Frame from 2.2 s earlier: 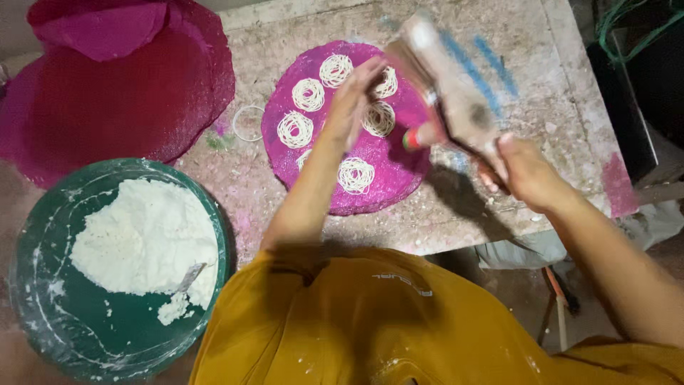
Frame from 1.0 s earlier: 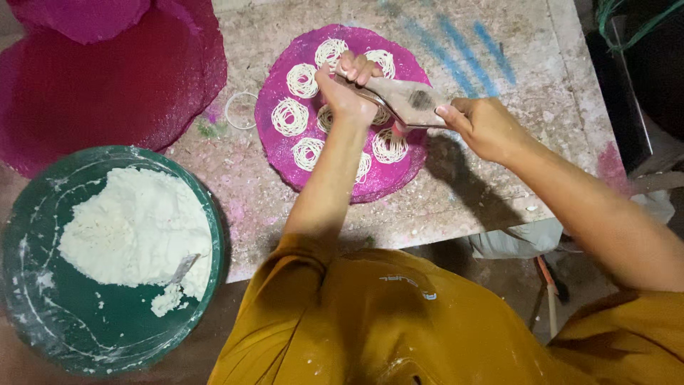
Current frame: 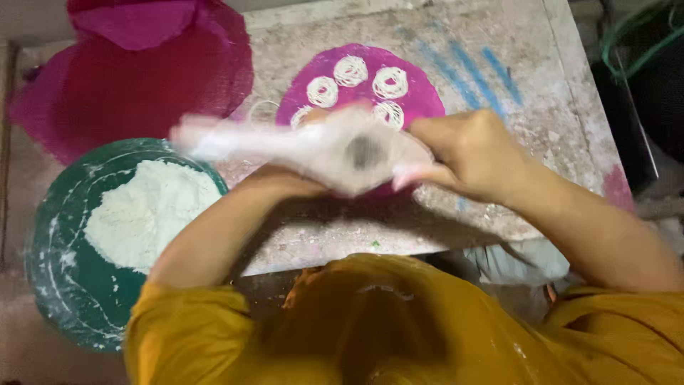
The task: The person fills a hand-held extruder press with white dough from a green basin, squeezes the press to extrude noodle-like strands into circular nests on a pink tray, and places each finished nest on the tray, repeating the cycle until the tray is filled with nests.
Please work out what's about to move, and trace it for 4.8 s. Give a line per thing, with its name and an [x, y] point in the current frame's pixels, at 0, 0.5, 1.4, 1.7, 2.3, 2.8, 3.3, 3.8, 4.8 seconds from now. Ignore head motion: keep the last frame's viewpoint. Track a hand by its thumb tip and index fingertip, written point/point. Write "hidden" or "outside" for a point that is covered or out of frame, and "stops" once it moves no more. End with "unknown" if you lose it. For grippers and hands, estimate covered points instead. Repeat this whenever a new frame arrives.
wooden hand extruder press: [337, 150] [244, 317] [101, 274] [105, 275] [132, 248] [105, 245] [141, 233] [95, 249] [335, 159]
flat metal dough spatula: [196, 257] [196, 257] [202, 245] [170, 227] [125, 239] [173, 204] [165, 230] [158, 267] [158, 267]
left hand: [377, 168]/[391, 138] [232, 320]/[236, 313] [136, 279]/[129, 273] [120, 272]/[73, 265] [165, 245]/[149, 236] [138, 236]/[87, 229] [158, 236]/[101, 222] [140, 267]/[121, 244] [334, 194]/[334, 151]
right hand: [405, 185]/[429, 156] [300, 279]/[317, 254] [247, 236]/[244, 224] [174, 208]/[186, 203] [187, 199]/[169, 201] [199, 207]/[172, 198] [186, 225]/[185, 215] [143, 246]/[99, 229] [402, 208]/[355, 108]

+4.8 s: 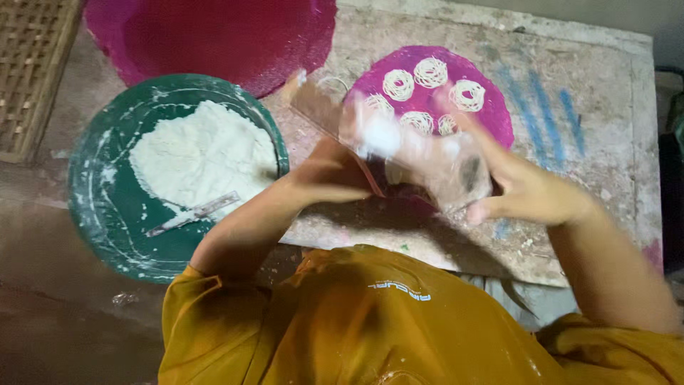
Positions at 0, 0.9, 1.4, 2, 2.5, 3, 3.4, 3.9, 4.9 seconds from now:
wooden hand extruder press: [406, 155] [609, 144] [508, 144] [489, 138] [495, 136] [506, 146] [545, 144] [537, 217] [553, 214]
pink mesh sheet with noodle nests: [427, 120] [404, 133] [412, 125] [412, 125] [412, 125] [412, 125] [412, 125] [412, 125] [406, 132]
left hand: [387, 189]/[399, 147] [328, 111]/[334, 98] [427, 100]/[475, 84] [415, 99]/[425, 101] [419, 95]/[428, 102] [440, 116]/[453, 135] [423, 167]/[425, 137] [316, 162]/[314, 142] [322, 147]/[318, 144]
right hand: [476, 222]/[449, 110] [575, 232]/[561, 204] [532, 218]/[485, 228] [506, 206]/[490, 246] [505, 203]/[494, 245] [520, 192]/[506, 219] [545, 196]/[508, 210] [511, 252]/[556, 259] [468, 98]/[471, 96]

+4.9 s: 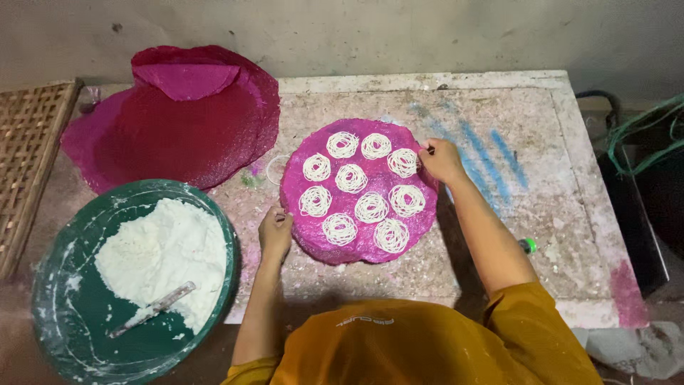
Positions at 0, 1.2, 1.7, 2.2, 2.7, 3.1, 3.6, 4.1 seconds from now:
pink mesh sheet with noodle nests: [359, 190] [370, 188] [517, 144] [527, 122] [513, 121] [509, 133] [504, 138] [505, 144]
dark round woven lattice tray: hidden [368, 198] [519, 157] [529, 150] [524, 176] [527, 195] [499, 201] [499, 201]
left hand: [292, 212]/[288, 210] [264, 187]/[283, 182] [311, 174]/[323, 168] [290, 186]/[301, 179] [375, 172]/[384, 168] [424, 142]/[430, 145] [444, 105]/[440, 98] [451, 104]/[447, 95]
right hand: [417, 147]/[421, 145] [444, 169]/[436, 159] [574, 191]/[587, 190] [567, 179]/[587, 180] [583, 203]/[585, 195] [582, 227]/[582, 217] [563, 155]/[571, 154] [555, 145]/[555, 148]

